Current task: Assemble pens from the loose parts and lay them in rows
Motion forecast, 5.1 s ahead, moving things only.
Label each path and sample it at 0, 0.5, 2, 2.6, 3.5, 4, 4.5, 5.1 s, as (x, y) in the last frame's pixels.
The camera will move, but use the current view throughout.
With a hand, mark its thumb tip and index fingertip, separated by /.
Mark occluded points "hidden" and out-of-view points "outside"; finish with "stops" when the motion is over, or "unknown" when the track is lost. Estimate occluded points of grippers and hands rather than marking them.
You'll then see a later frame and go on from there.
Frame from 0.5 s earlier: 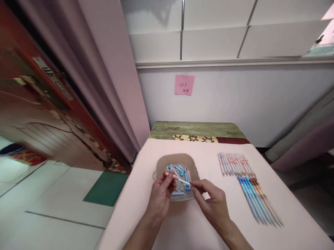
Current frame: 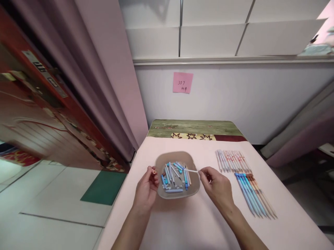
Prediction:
orange pen upper barrel: (154, 172) (163, 175) (159, 173) (160, 174) (162, 174) (160, 176) (166, 174) (177, 178)
white pen refill: (193, 172) (187, 177) hidden hidden hidden hidden hidden hidden
small white pen clicker insert: hidden hidden hidden hidden hidden hidden (179, 165) (182, 176)
left hand: (152, 168)/(155, 168) (164, 172)/(164, 173) (158, 171)/(158, 170) (158, 173)/(159, 172) (161, 174)/(161, 173) (160, 176)/(159, 175) (167, 174)/(166, 173) (175, 176)/(177, 175)
right hand: (202, 173)/(202, 176) (191, 172)/(194, 178) (182, 172)/(181, 173) (192, 160)/(190, 160) (189, 173)/(187, 173) (175, 163)/(178, 159) (177, 164)/(176, 164) (186, 174)/(186, 172)

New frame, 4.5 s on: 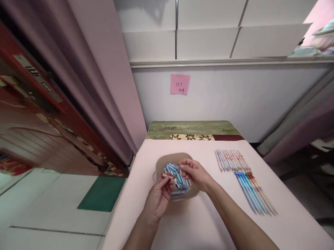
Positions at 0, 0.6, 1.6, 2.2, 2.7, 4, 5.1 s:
orange pen upper barrel: (168, 176) (179, 181) (175, 182) (176, 184) (176, 183) (164, 178) (150, 181)
small white pen clicker insert: (181, 167) (185, 178) (176, 183) (179, 185) (177, 182) hidden hidden
left hand: (168, 177)/(167, 176) (177, 179)/(179, 177) (173, 180)/(175, 178) (173, 180)/(176, 179) (175, 180)/(177, 180) (162, 176)/(164, 174) (154, 182)/(153, 178)
right hand: (179, 166)/(178, 166) (189, 176)/(188, 174) (182, 187)/(177, 183) (186, 189)/(182, 184) (183, 189)/(177, 183) (187, 171)/(185, 172) (182, 171)/(184, 169)

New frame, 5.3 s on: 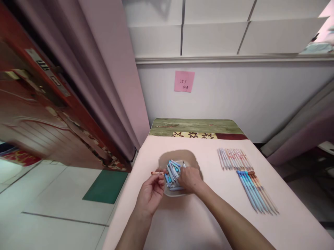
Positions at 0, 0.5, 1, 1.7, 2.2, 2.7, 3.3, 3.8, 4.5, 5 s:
orange pen upper barrel: (158, 174) (166, 175) (174, 176) (186, 194) (178, 195) (172, 190) (178, 199) (178, 192) (179, 196) (180, 198)
white pen refill: hidden (179, 165) (179, 177) (192, 201) (186, 201) (179, 185) (184, 190) (191, 196) hidden hidden
cream pen lower barrel: hidden (188, 173) (198, 164) (199, 171) (213, 182) (208, 212) (200, 211) (209, 209) (200, 210) (200, 210)
left hand: (160, 175)/(159, 171) (171, 173)/(169, 173) (179, 171)/(180, 174) (193, 193)/(191, 197) (184, 192)/(183, 195) (178, 184)/(178, 183) (188, 193)/(186, 196) (179, 193)/(180, 192) (186, 199)/(185, 196) (186, 199)/(185, 196)
right hand: (181, 176)/(183, 172) (181, 176)/(182, 182) (195, 164)/(195, 172) (203, 164)/(201, 170) (218, 182)/(216, 182) (210, 217)/(212, 212) (203, 220)/(205, 215) (212, 217)/(212, 209) (206, 219)/(206, 213) (203, 215)/(202, 210)

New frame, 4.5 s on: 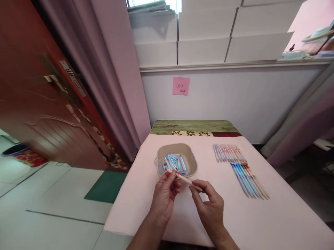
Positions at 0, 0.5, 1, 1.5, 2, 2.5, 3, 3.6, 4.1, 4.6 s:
orange pen upper barrel: (171, 172) (172, 174) (171, 175) (171, 175) (171, 176) (176, 175) (179, 169) (179, 170) (177, 173) (177, 170)
cream pen lower barrel: (188, 182) (189, 182) (186, 183) (185, 184) (185, 189) (185, 186) (186, 181) (196, 178) (193, 182) (188, 182)
left hand: (177, 173)/(177, 172) (177, 174)/(177, 173) (178, 176)/(175, 173) (177, 177)/(173, 173) (177, 178)/(173, 175) (181, 176)/(177, 173) (185, 172)/(181, 168) (180, 168)/(180, 168) (171, 167)/(171, 168) (165, 158)/(165, 157)
right hand: (193, 188)/(193, 184) (191, 186)/(190, 183) (190, 187)/(188, 190) (189, 188)/(187, 193) (185, 191)/(186, 189) (188, 184)/(185, 196) (187, 182)/(186, 188) (193, 178)/(193, 178) (192, 182)/(193, 182) (187, 183)/(185, 181)

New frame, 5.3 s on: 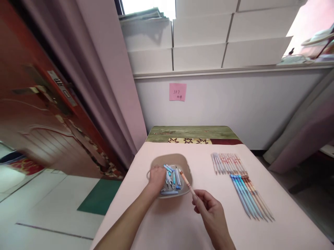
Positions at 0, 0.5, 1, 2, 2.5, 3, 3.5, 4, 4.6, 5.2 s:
orange pen upper barrel: (185, 179) (185, 184) (179, 185) (238, 186) (259, 189) (254, 184) stops
cream pen lower barrel: (195, 195) (199, 197) (193, 198) (245, 203) (271, 203) (265, 204) stops
brown pen cap: hidden (170, 174) (169, 177) (233, 173) (254, 177) (249, 174) stops
beige plastic basket: (171, 175) (171, 175) (171, 175) (171, 175) (171, 175) (171, 175) (171, 173) (172, 167) (171, 171) (171, 172)
left hand: (161, 172)/(164, 175) (169, 175)/(172, 173) (168, 176)/(171, 172) (184, 200)/(183, 193) (173, 211)/(173, 209) unknown
right hand: (195, 196)/(191, 195) (197, 197)/(195, 195) (191, 200)/(189, 198) (247, 207)/(246, 204) (274, 202)/(272, 203) (268, 195)/(265, 196) (265, 192)/(268, 196) (192, 165)/(191, 165) (176, 165)/(175, 161) (178, 170)/(177, 168)

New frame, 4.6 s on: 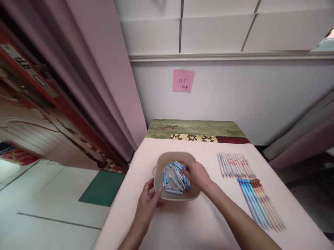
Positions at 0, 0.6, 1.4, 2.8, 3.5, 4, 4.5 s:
light blue pen barrel: hidden hidden (144, 185) (158, 166) (157, 166) (156, 167) (155, 173)
left hand: (161, 187)/(156, 178) (163, 196)/(158, 187) (150, 182)/(149, 178) (159, 165)/(159, 165) (157, 166)/(157, 166) (156, 165)/(155, 166) (156, 171)/(156, 173)
right hand: (183, 170)/(181, 164) (184, 173)/(183, 170) (176, 185)/(174, 180) (185, 168)/(184, 171) (185, 170)/(183, 172) (175, 164)/(176, 162) (174, 165)/(175, 162)

